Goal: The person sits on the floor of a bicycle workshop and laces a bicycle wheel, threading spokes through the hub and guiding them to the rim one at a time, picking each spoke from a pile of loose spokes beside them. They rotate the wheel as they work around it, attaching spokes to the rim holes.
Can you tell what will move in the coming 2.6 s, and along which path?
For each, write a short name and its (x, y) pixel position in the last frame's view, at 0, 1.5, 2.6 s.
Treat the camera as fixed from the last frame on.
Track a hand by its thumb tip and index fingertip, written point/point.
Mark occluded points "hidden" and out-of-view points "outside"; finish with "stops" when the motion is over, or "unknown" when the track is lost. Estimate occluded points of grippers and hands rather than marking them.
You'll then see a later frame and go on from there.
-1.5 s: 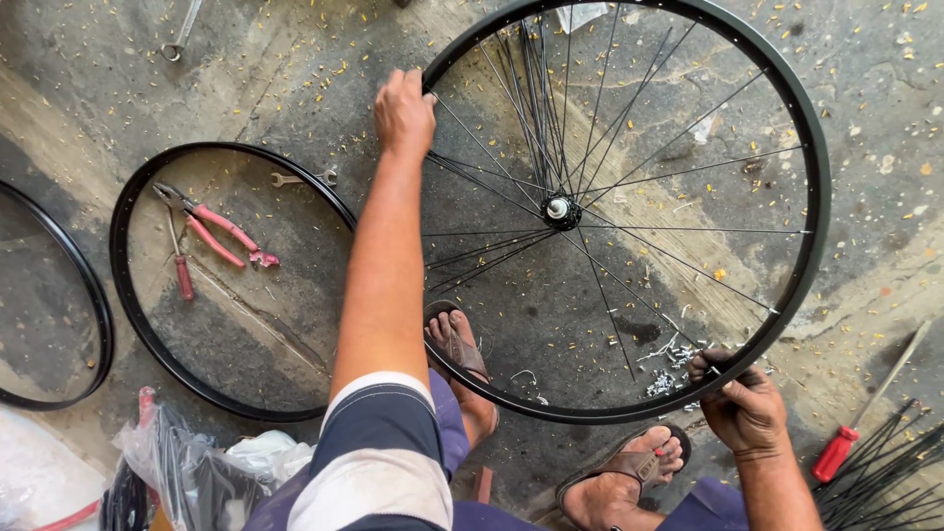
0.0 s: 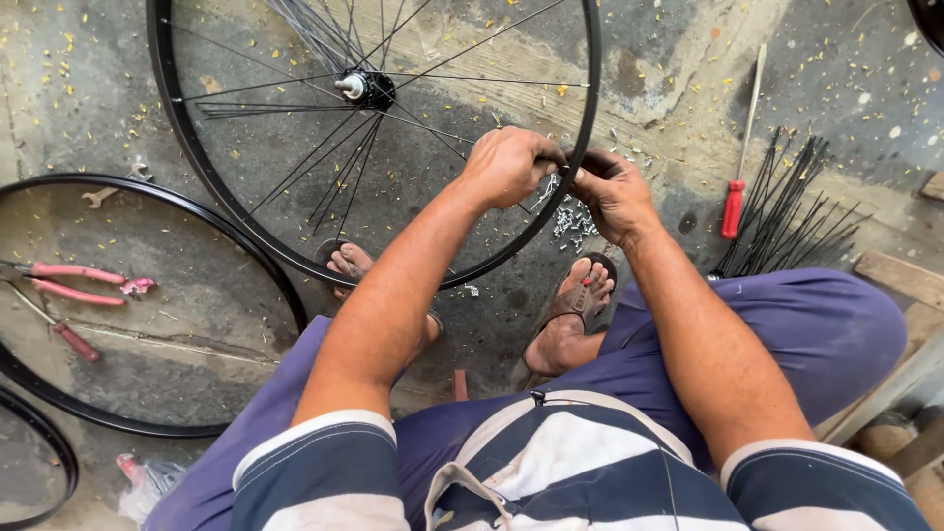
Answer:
left hand: (553, 168)/(561, 159) (576, 146)/(568, 146) (575, 142)/(567, 150)
right hand: (574, 170)/(570, 151) (588, 157)/(591, 139) (598, 135)/(587, 121)

